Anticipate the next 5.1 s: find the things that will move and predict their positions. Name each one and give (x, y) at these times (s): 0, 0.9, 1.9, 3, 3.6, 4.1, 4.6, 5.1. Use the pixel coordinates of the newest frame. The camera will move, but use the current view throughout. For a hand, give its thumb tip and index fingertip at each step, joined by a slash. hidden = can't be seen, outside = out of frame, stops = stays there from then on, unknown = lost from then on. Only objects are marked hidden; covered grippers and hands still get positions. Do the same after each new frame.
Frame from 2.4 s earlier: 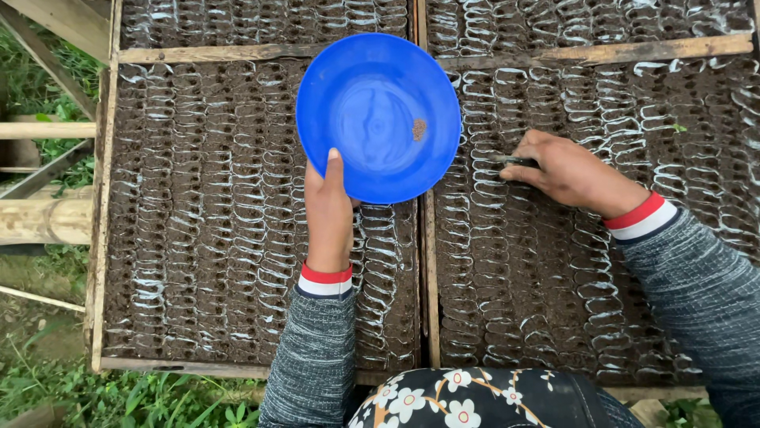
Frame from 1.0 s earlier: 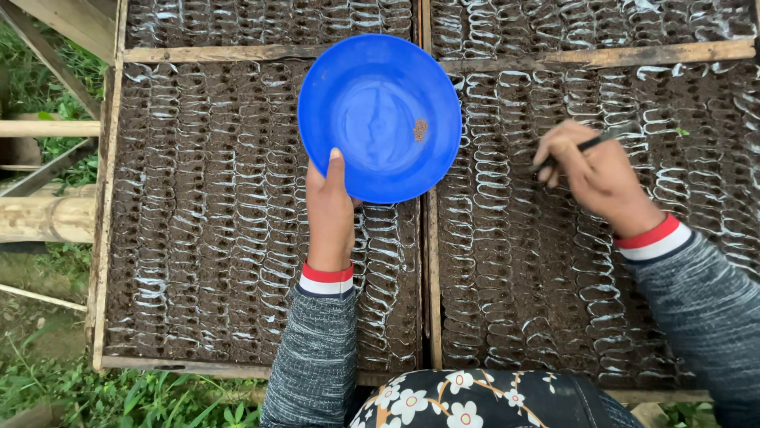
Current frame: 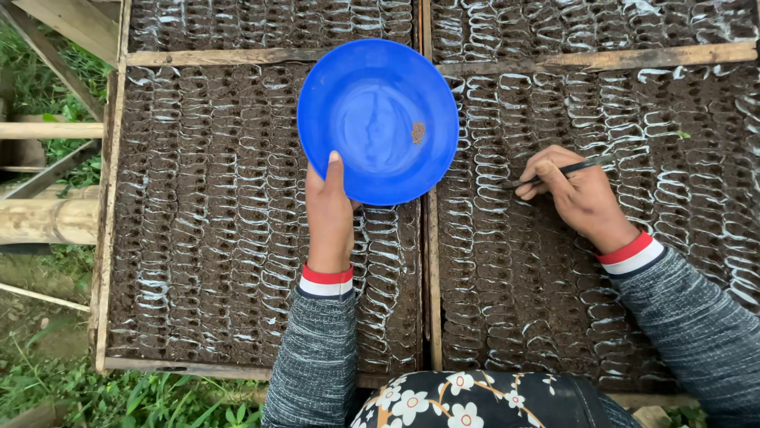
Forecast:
thin dark pen-like stick: (566, 169) (557, 176) (570, 176) (568, 199) (566, 214) (570, 203) stops
right hand: (539, 161)/(524, 181) (512, 171)/(513, 186) (538, 190)/(534, 194) (531, 209)/(527, 204) (533, 220)/(522, 216) (534, 209)/(527, 206) (533, 209)/(525, 207) (534, 204)/(529, 199)

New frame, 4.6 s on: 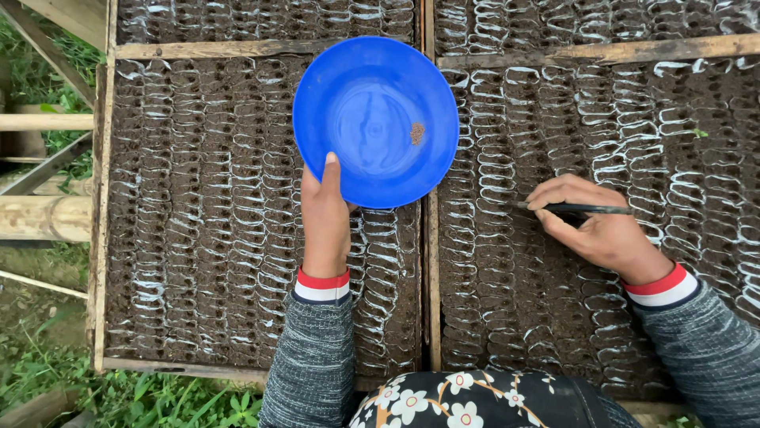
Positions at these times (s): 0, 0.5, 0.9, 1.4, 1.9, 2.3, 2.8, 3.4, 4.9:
blue plastic plate with seeds: (375, 122) (377, 121) (379, 123) (389, 124) (407, 127) (413, 129) (396, 126) stops
thin dark pen-like stick: (575, 208) (578, 203) (570, 196) (600, 158) (437, 146) (449, 125) (518, 139) (525, 125) (520, 107)
left hand: (328, 155)/(325, 134) (329, 154)/(327, 134) (330, 155)/(328, 132) (336, 155)/(332, 132) (354, 156)/(354, 137) (361, 160)/(358, 135) (346, 154)/(337, 136) stops
right hand: (538, 213)/(530, 211) (540, 207)/(534, 201) (533, 205)/(529, 195) (577, 155)/(555, 169) (447, 151)/(455, 143) (457, 140)/(455, 141) (509, 164)/(513, 155) (510, 139)/(513, 134) (509, 134)/(512, 128)

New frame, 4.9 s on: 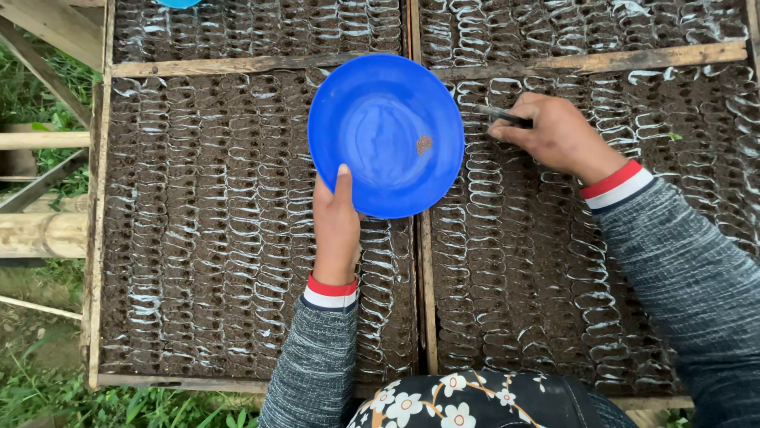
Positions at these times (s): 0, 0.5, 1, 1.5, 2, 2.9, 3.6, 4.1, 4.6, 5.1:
thin dark pen-like stick: (506, 115) (426, 157) (412, 173) (498, 99) (505, 93) (478, 104) (408, 175) (504, 74) (502, 66) (446, 122)
left hand: (340, 162)/(330, 146) (342, 163)/(334, 146) (341, 166)/(334, 151) (332, 163)/(320, 147) (329, 163)/(321, 146) (332, 165)/(326, 143) (334, 167)/(327, 150) (329, 166)/(325, 146) stops
right hand: (497, 141)/(500, 135) (429, 180)/(433, 136) (428, 170)/(435, 165) (487, 124)/(492, 121) (493, 117)/(497, 114) (463, 116)/(463, 104) (420, 168)/(426, 164) (488, 92)/(502, 94) (489, 85)/(506, 90) (434, 131)/(432, 117)

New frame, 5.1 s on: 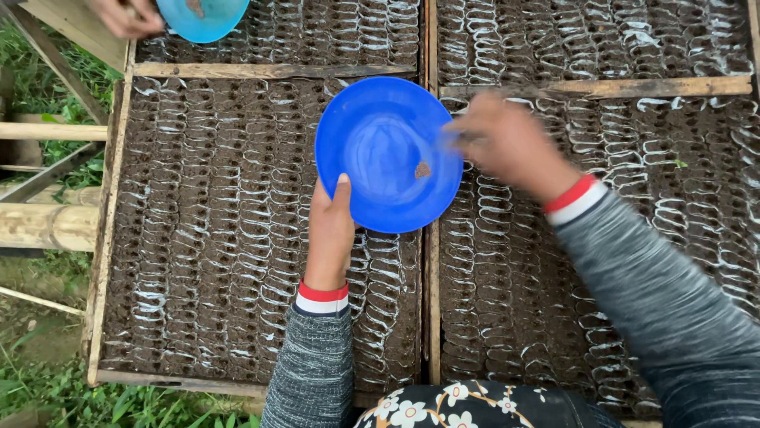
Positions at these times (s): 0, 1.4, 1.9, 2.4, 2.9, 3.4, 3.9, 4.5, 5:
blue plastic plate with seeds: (388, 155) (370, 149) (369, 149) (369, 148) (371, 149) (374, 153) stops
thin dark pen-like stick: (458, 138) (473, 83) (469, 98) (470, 100) (459, 103) (398, 183) (471, 109) (483, 109) (485, 119)
left hand: (339, 173)/(330, 159) (323, 172)/(318, 149) (320, 170)/(310, 151) (321, 169)/(309, 150) (327, 171)/(323, 149) (326, 169)/(314, 154) stops
right hand: (446, 146)/(444, 132) (458, 100)/(480, 107) (465, 119)/(478, 116) (464, 118)/(477, 116) (445, 121)/(442, 107) (415, 174)/(420, 174) (456, 135)/(466, 131) (471, 128)/(478, 126) (476, 139)/(479, 135)

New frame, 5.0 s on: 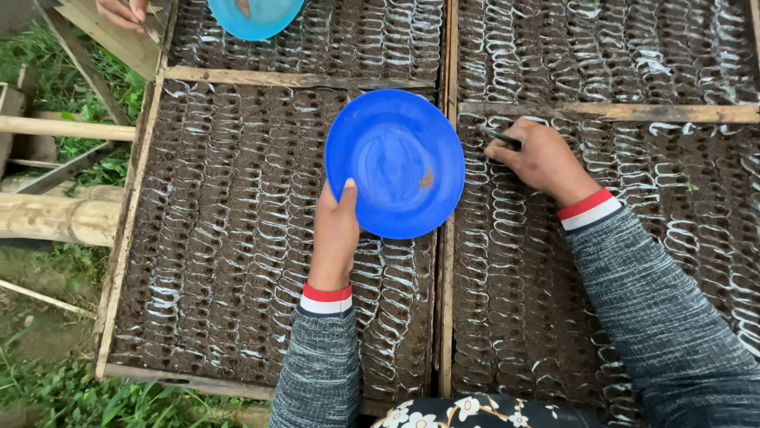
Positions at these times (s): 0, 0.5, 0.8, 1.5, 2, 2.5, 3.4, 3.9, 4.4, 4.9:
blue plastic plate with seeds: (394, 164) (395, 164) (394, 163) (395, 164) (400, 167) (399, 164) (390, 161) (390, 161) (402, 162) (411, 161)
thin dark pen-like stick: (500, 136) (501, 137) (495, 151) (490, 160) (432, 186) (467, 145) (502, 170) (498, 180) (493, 179) (439, 185)
left hand: (346, 173)/(337, 158) (347, 176)/(337, 161) (346, 175)/(335, 160) (346, 177)/(337, 160) (354, 177)/(344, 159) (352, 175)/(339, 159) (344, 174)/(332, 158) (344, 174)/(332, 159) (354, 175)/(343, 158) (361, 178)/(354, 162)
right hand: (491, 155)/(494, 151) (490, 156)/(494, 151) (485, 164)/(492, 163) (487, 170)/(494, 168) (434, 193)/(435, 175) (451, 156)/(457, 154) (487, 187)/(493, 184) (486, 196)/(492, 191) (477, 186)/(473, 176) (448, 177)/(454, 176)

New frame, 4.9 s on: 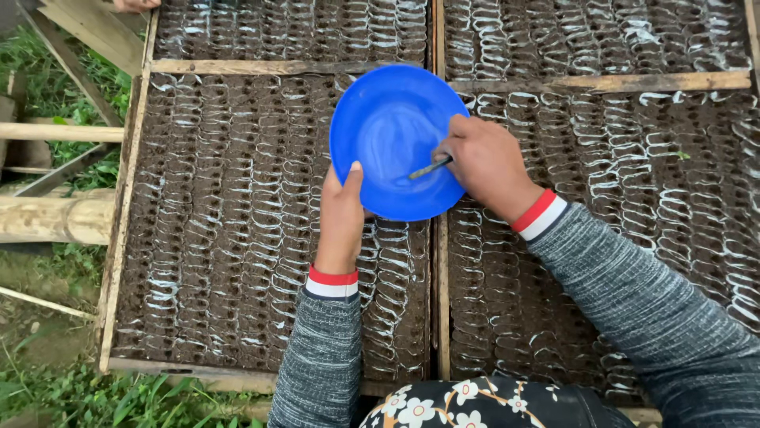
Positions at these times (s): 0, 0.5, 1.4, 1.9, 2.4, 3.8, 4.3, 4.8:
thin dark pen-like stick: (431, 168) (460, 144) (499, 183) (482, 166) (447, 164) (469, 167) (445, 169) (489, 176)
right hand: (440, 159)/(446, 157) (450, 155)/(457, 148) (478, 192)/(480, 190) (470, 172)/(465, 151) (449, 163)/(454, 159) (464, 177)/(465, 143) (444, 165)/(449, 162) (469, 190)/(475, 186)

